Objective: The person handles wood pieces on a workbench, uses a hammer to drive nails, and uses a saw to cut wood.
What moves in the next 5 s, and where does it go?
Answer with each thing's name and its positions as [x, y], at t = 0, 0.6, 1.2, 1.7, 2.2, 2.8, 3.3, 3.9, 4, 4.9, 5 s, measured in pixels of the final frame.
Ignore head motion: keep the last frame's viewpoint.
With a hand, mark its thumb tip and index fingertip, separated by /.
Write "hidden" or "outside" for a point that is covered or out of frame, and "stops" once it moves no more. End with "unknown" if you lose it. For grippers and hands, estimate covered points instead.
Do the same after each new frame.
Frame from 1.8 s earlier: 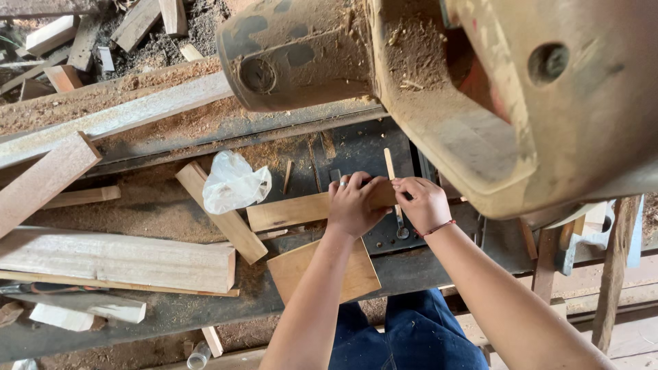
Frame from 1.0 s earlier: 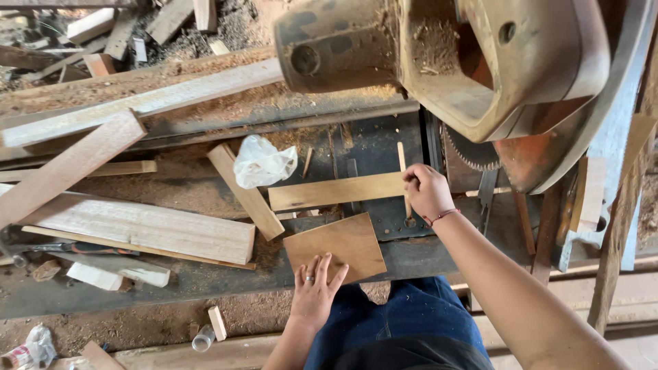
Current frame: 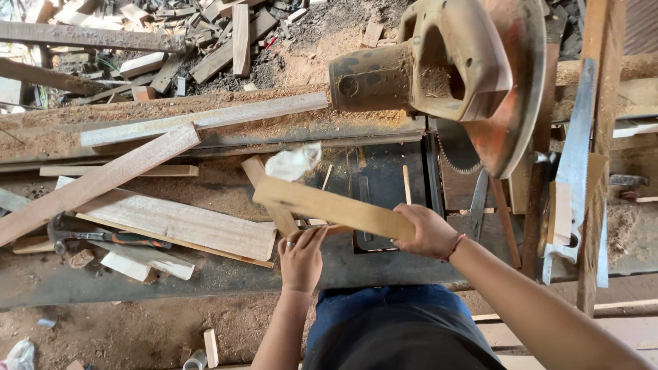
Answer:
long flat pale wood strip: [334, 209] [349, 267] [324, 279] [321, 261] [320, 258] [320, 256] [313, 253] stops
left hand: [315, 242]/[324, 228] [296, 248]/[298, 236] [303, 253]/[303, 248] [298, 245]/[305, 241] [296, 244]/[302, 242] [300, 242]/[302, 241] [341, 263]/[337, 232] [353, 253]/[353, 229] stops
right hand: [395, 243]/[396, 217] [422, 255]/[416, 248] [382, 239]/[376, 243] [379, 234]/[372, 236] [383, 230]/[375, 237] [382, 232]/[375, 238] [381, 229]/[373, 236] [379, 231]/[372, 237] [379, 230]/[372, 236] [404, 237]/[391, 218] [401, 242]/[378, 221]

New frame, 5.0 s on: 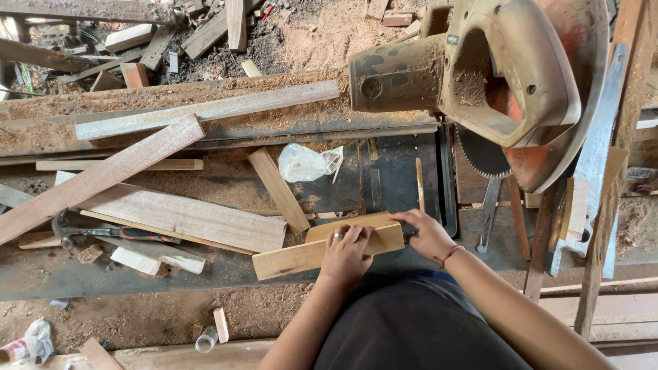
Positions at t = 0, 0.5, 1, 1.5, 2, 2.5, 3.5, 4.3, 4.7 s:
long flat pale wood strip: [328, 252] [316, 256] [356, 222] [363, 198] [358, 195] [363, 200] stops
rectangular brown wood panel: [351, 223] [348, 239] [349, 256] stops
claw hammer with black and orange handle: [114, 232] [114, 232] [114, 232] [114, 232] [114, 232] [114, 232] [95, 252] [84, 257] [93, 291]
left hand: [368, 254]/[369, 229] [356, 264]/[351, 230] [393, 234]/[396, 206] [399, 209]/[402, 185] [396, 203]/[397, 177] [297, 208]/[297, 208] [147, 244]/[161, 255] [114, 243]/[129, 241] [136, 285]/[133, 284]
right hand: [415, 239]/[392, 218] [398, 258]/[388, 247] [418, 257]/[411, 251] [486, 277]/[476, 270] [454, 217]/[455, 215] [434, 219]/[435, 218] [407, 242]/[410, 242] [422, 259]/[425, 259] [435, 275]/[439, 271]

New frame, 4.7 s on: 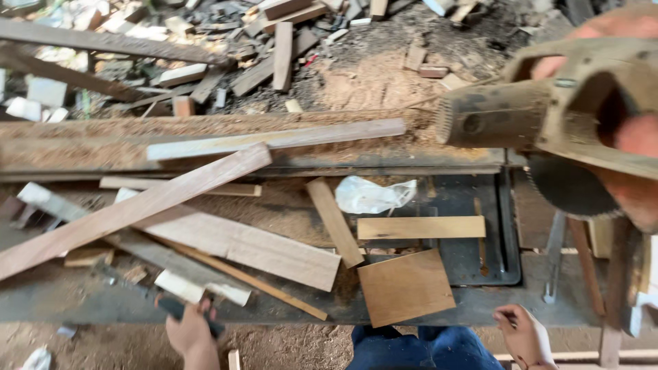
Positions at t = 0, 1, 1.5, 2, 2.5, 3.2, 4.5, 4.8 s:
claw hammer with black and orange handle: [159, 300] [562, 270] [547, 296] [533, 304] [525, 324] [521, 327] [510, 322] [530, 304]
left hand: [193, 299]/[188, 298] [508, 316]/[495, 300] [536, 272]/[539, 269] [464, 228]/[463, 223] [468, 222]/[469, 225] [473, 223]/[473, 221] stops
right hand: [495, 313]/[498, 309] [512, 280]/[521, 284] [514, 279]/[511, 276] [506, 296]/[520, 294] [500, 337]/[498, 323] [499, 338]/[499, 318] [491, 327]/[497, 311] [512, 302]/[524, 291]

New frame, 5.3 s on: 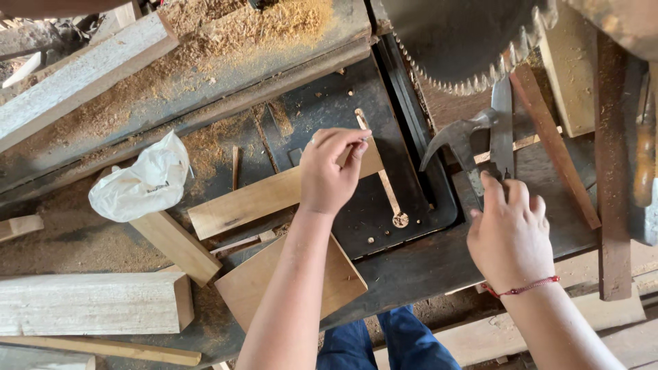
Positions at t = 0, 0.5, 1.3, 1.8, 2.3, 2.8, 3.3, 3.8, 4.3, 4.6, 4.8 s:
long flat pale wood strip: [285, 190] [285, 190] [282, 185] [297, 189] [295, 189] [239, 322] [233, 320] [262, 316] [325, 217] [309, 201] [301, 198]
rectangular brown wood panel: [291, 285] [291, 285] [299, 272] [293, 272] [259, 253] [253, 260] [261, 254] [282, 265] [302, 286] [292, 285] [292, 285]
claw hammer with black and orange handle: [486, 200] [461, 205] stops
left hand: [364, 141]/[366, 134] [382, 213]/[361, 199] [310, 324]/[319, 286] [292, 340]/[301, 309] [227, 298]/[227, 266] [220, 293]/[199, 280] [224, 294]/[211, 280] [264, 334]/[258, 326] [294, 345]/[294, 333] [316, 267]/[310, 244] [357, 200]/[336, 146]
right hand: [478, 216]/[486, 175] [385, 202]/[383, 198] [364, 184]/[364, 137] [385, 218]/[386, 195] [432, 256]/[418, 217] [349, 272]/[310, 262] [326, 262]/[299, 244] [400, 247]/[395, 219] [414, 190]/[413, 182] [381, 170]/[400, 167] [374, 163]/[403, 152]

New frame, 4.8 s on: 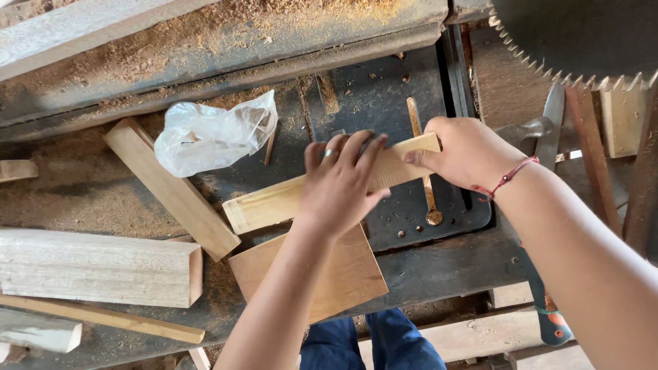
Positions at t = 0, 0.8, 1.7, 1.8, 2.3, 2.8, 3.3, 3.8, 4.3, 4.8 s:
long flat pale wood strip: [334, 185] [317, 161] [294, 144] [296, 149] [326, 159] [321, 162] [321, 159] [316, 153] stops
small white plastic bag: [213, 136] [213, 136] [213, 136] [213, 136] [213, 136] [213, 136] [213, 136] [213, 136] [212, 140] [185, 140]
small metal nails: hidden [450, 119] [457, 124] [460, 121] [449, 127] [437, 122] [426, 119] [430, 118] hidden hidden
left hand: [389, 194]/[377, 135] [378, 173]/[371, 120] [353, 145]/[340, 97] [356, 153]/[344, 106] [394, 159]/[382, 113] [399, 163]/[391, 122] [401, 158]/[392, 121] [352, 185]/[350, 162] [256, 134]/[251, 135] [253, 139]/[255, 145]
right hand: [408, 158]/[437, 152] [450, 121]/[447, 116] [450, 123]/[454, 119] [452, 121]/[456, 117] [444, 127]/[451, 122] [433, 122]/[438, 118] [427, 121]/[433, 118] [433, 117]/[439, 115] [381, 139]/[361, 139] [271, 142]/[269, 135]

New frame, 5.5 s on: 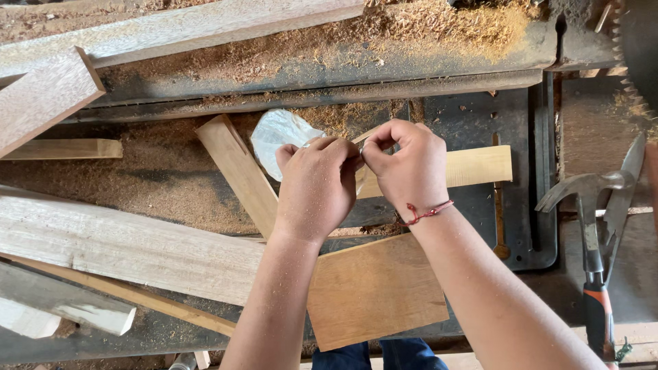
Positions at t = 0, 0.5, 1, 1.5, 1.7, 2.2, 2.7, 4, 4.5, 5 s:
small metal nails: hidden hidden hidden hidden [449, 183] [513, 179] [500, 184] [505, 139] [502, 141] [499, 142]
left hand: [349, 159]/[354, 165] [357, 156]/[349, 149] [367, 154]/[369, 157] [405, 170]/[396, 145] [466, 184]/[461, 170] [515, 191]/[513, 179] [497, 180]/[493, 184] [500, 147]/[503, 143] [493, 147]/[501, 139] [488, 143]/[493, 141]
right hand: [370, 143]/[373, 142] [373, 145]/[368, 143] [376, 141]/[369, 146] [411, 175]/[407, 174] [440, 189]/[438, 186] [511, 186]/[505, 188] [547, 203]/[540, 188] [519, 140]/[520, 137] [514, 142]/[515, 138] [514, 144]/[515, 141]

